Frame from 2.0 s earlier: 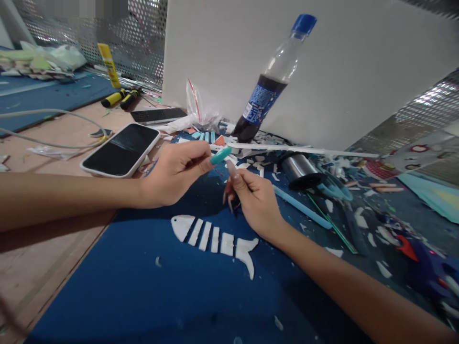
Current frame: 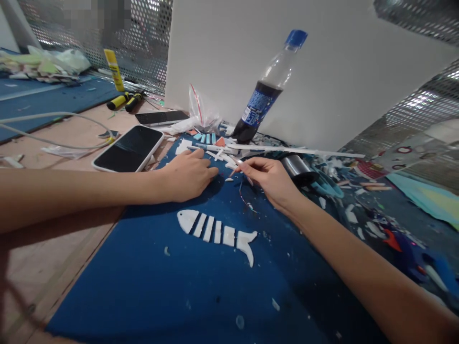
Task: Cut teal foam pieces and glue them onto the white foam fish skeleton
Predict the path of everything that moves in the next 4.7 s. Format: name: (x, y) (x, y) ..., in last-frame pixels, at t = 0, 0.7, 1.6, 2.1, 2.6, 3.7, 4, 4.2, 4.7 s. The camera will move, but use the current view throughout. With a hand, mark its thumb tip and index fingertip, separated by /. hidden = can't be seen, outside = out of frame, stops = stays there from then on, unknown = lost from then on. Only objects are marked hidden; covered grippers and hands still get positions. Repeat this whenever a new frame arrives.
thin curved metal wire: (242, 194) (247, 205) (245, 200) (248, 198) (246, 204) stops
left hand: (211, 178)/(208, 177) (210, 177)/(207, 178) (220, 165)/(213, 172) (219, 150)/(211, 164) (222, 155)/(212, 169) (222, 158)/(211, 170) (224, 158)/(211, 171) (224, 161)/(212, 172) (223, 157)/(213, 170)
right hand: (238, 162)/(236, 171) (261, 197)/(256, 203) (240, 161)/(237, 177) (237, 164)/(237, 183) (235, 170)/(236, 189) (232, 172)/(235, 190) (232, 172)/(236, 190) (231, 171)/(234, 190) (228, 167)/(226, 181)

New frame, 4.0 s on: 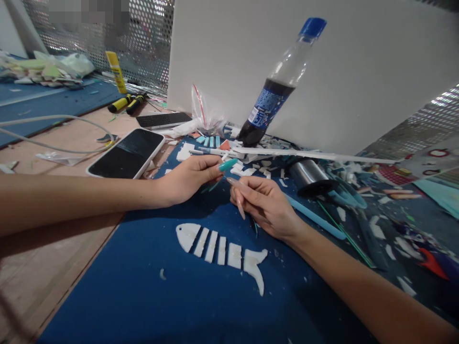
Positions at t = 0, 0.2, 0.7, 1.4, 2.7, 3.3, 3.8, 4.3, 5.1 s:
thin curved metal wire: (253, 221) (253, 220) (252, 221) (253, 223) (250, 218) (244, 214) (245, 213) (240, 214) (247, 209)
left hand: (228, 166)/(214, 180) (229, 169)/(215, 182) (228, 164)/(216, 179) (227, 170)/(217, 181) (220, 165)/(209, 178) (229, 190)/(216, 199) (233, 202)/(220, 208) (221, 173)/(211, 186) (217, 180)/(205, 186)
right hand: (238, 182)/(242, 204) (237, 181)/(241, 203) (234, 176)/(231, 191) (234, 175)/(243, 191) (239, 170)/(222, 194) (263, 221)/(246, 204) (254, 224)/(243, 206) (230, 181)/(226, 200) (254, 161)/(251, 177)

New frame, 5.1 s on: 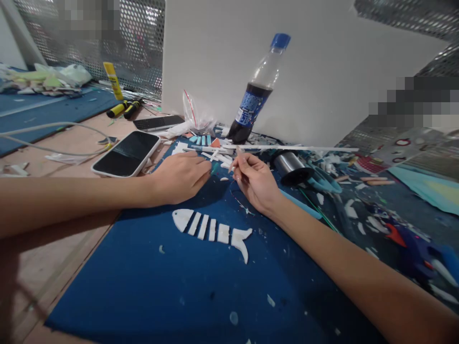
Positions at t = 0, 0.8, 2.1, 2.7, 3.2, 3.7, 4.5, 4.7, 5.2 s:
thin curved metal wire: (234, 194) (235, 197) hidden (236, 190) (233, 189) (227, 194) (225, 195) stops
left hand: (208, 171)/(198, 178) (192, 185)/(188, 186) (249, 222)/(247, 226) (209, 159)/(204, 165) (213, 160)/(203, 176) (217, 166)/(206, 182) (217, 169)/(205, 183) (218, 170)/(209, 185) (214, 166)/(200, 175)
right hand: (237, 153)/(236, 167) (238, 153)/(236, 167) (243, 150)/(244, 164) (241, 153)/(242, 165) (229, 167)/(228, 183) (224, 175)/(224, 193) (220, 177)/(225, 197) (220, 177)/(224, 196) (221, 174)/(222, 191)

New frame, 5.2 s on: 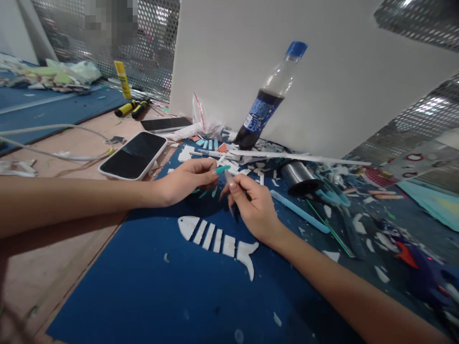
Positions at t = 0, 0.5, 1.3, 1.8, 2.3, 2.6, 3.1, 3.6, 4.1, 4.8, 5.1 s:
thin curved metal wire: (231, 203) (230, 199) (229, 197) (228, 199) (245, 210) (241, 214) (240, 211) (244, 208) (239, 205) (235, 202) (234, 204)
blue hot glue gun with orange trigger: (420, 264) (420, 264) (420, 264) (420, 264) (420, 264) (419, 252) (418, 235) (305, 191) (291, 187) (284, 190) (283, 191)
left hand: (223, 174)/(208, 182) (218, 174)/(203, 184) (217, 174)/(208, 183) (222, 178)/(213, 187) (216, 182)/(205, 192) (215, 186)/(204, 196) (213, 186)/(205, 195) (215, 178)/(207, 189) stops
right hand: (230, 183)/(229, 200) (228, 182)/(229, 198) (228, 180)/(229, 199) (226, 182)/(227, 198) (289, 186)/(299, 185) unknown

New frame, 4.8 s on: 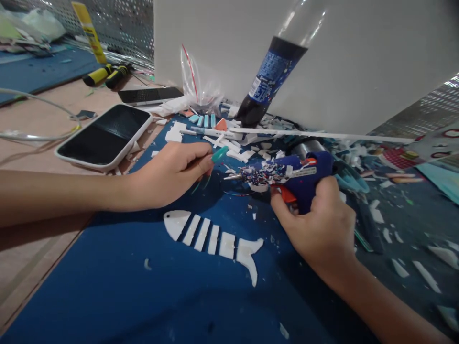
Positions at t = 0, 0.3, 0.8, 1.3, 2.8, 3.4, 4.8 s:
left hand: (212, 160)/(197, 176) (212, 159)/(197, 176) (212, 160)/(197, 177) (212, 161)/(198, 177) (211, 162)/(198, 179) (211, 168)/(201, 181) (205, 168)/(208, 176)
right hand: (274, 192)/(307, 194) (276, 193)/(305, 194) (277, 193)/(305, 195) (277, 193)/(301, 194) (275, 191)/(303, 194) (274, 191)/(298, 191) (273, 189)/(299, 191)

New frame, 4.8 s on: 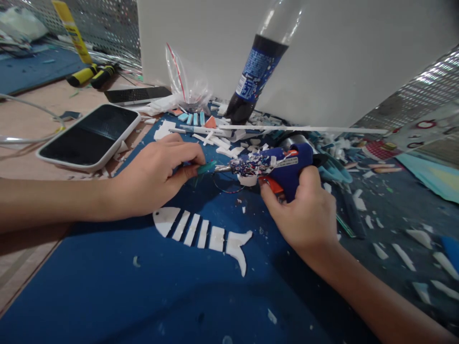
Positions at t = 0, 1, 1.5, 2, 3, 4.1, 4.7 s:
blue hot glue gun with orange trigger: (276, 164) (277, 164) (277, 164) (276, 164) (275, 164) (281, 163) (329, 151)
left hand: (193, 163)/(197, 172) (193, 164)/(201, 174) (197, 165)/(202, 174) (196, 169)/(202, 178) (196, 169)/(203, 180) (197, 169)/(202, 178) (193, 157)/(198, 163)
right hand: (261, 182)/(285, 183) (258, 182)/(289, 182) (258, 182)/(289, 183) (258, 182)/(291, 184) (259, 184)/(288, 184) (264, 180)/(293, 181) (302, 166)/(325, 168)

